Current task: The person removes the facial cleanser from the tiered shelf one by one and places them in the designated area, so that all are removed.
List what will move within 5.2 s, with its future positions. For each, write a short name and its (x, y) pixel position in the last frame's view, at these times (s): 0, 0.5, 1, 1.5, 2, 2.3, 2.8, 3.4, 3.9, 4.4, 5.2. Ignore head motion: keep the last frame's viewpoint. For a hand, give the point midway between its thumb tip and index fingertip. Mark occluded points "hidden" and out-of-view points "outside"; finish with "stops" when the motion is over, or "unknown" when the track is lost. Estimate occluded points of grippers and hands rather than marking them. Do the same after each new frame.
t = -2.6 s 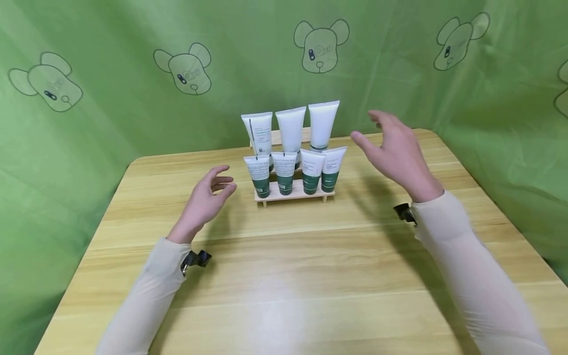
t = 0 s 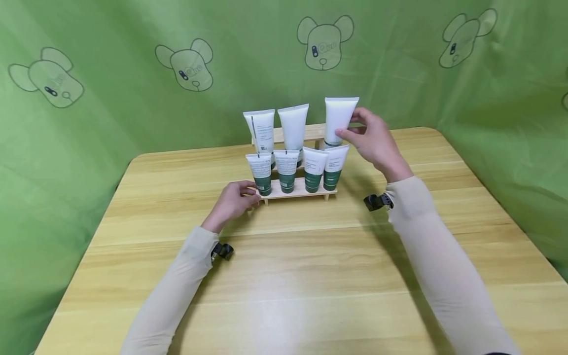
large white cleanser tube with green cap: (336, 129) (352, 131) (360, 136) (359, 142) (356, 151) (351, 160) (346, 170) (344, 176) stops
right hand: (353, 125) (367, 126) (376, 130) (375, 133) (372, 141) (366, 149) (360, 159) (358, 167) (356, 172) (355, 172) (368, 148)

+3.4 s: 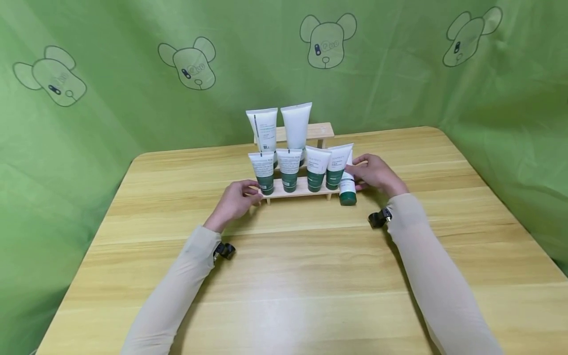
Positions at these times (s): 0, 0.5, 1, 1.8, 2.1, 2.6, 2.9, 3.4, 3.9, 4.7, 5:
large white cleanser tube with green cap: (296, 133) (296, 133) (296, 133) (296, 133) (296, 133) (296, 133) (296, 133) (296, 133) (297, 134) (301, 135) (310, 133)
right hand: (360, 166) (359, 171) (357, 171) (371, 147) (372, 131) (355, 119) (335, 117) (320, 121) (316, 126) (320, 125) (330, 120)

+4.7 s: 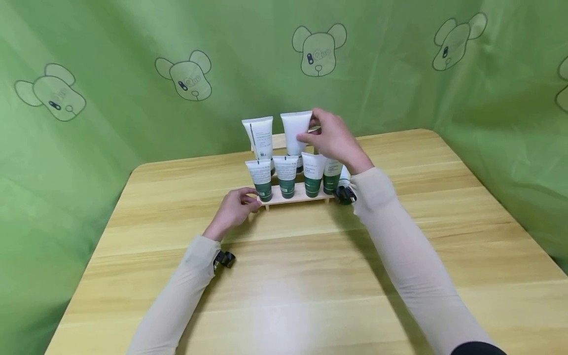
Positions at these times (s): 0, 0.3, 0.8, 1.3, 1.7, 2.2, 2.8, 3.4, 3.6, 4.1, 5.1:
large white cleanser tube with green cap: (296, 141) (305, 138) (325, 134) (342, 137) (354, 141) (366, 144) (372, 150) (365, 164) (364, 169) (360, 175) (355, 180)
right hand: (315, 131) (324, 126) (344, 122) (363, 124) (375, 127) (389, 131) (392, 134) (386, 147) (384, 153) (381, 158) (372, 170)

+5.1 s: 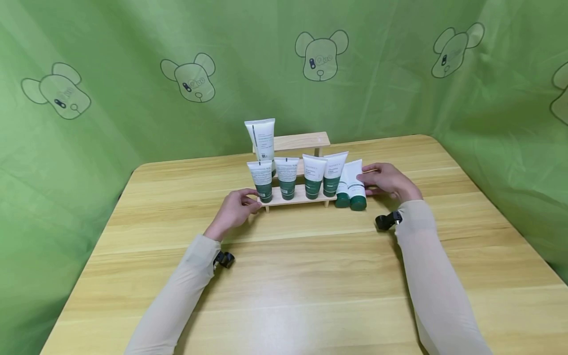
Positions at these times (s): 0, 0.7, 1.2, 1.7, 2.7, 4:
right hand: (371, 174) (371, 173) (374, 166) (376, 139) (322, 128) (280, 134)

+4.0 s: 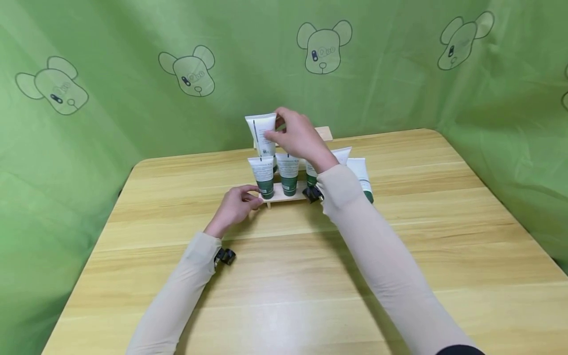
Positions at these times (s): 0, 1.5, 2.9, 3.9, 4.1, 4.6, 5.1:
large white cleanser tube with green stripe and text: (265, 143) (307, 137) (374, 139) (391, 148) (391, 151) (388, 164) (385, 172)
right hand: (281, 130) (325, 121) (398, 125) (416, 129) (415, 131) (410, 144) (405, 154)

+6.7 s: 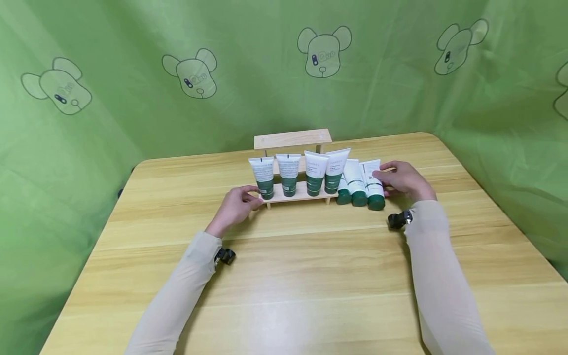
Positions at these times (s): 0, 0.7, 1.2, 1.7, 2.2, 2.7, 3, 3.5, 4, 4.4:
small white and green cleanser tube: (334, 171) (334, 171) (334, 171) (334, 171) (335, 170) (344, 167) (357, 159) (382, 150) (400, 153) (403, 163)
right hand: (388, 172) (401, 140) (384, 145) (358, 156) (352, 164) (362, 160) (375, 151) (404, 144) (421, 145) (422, 154)

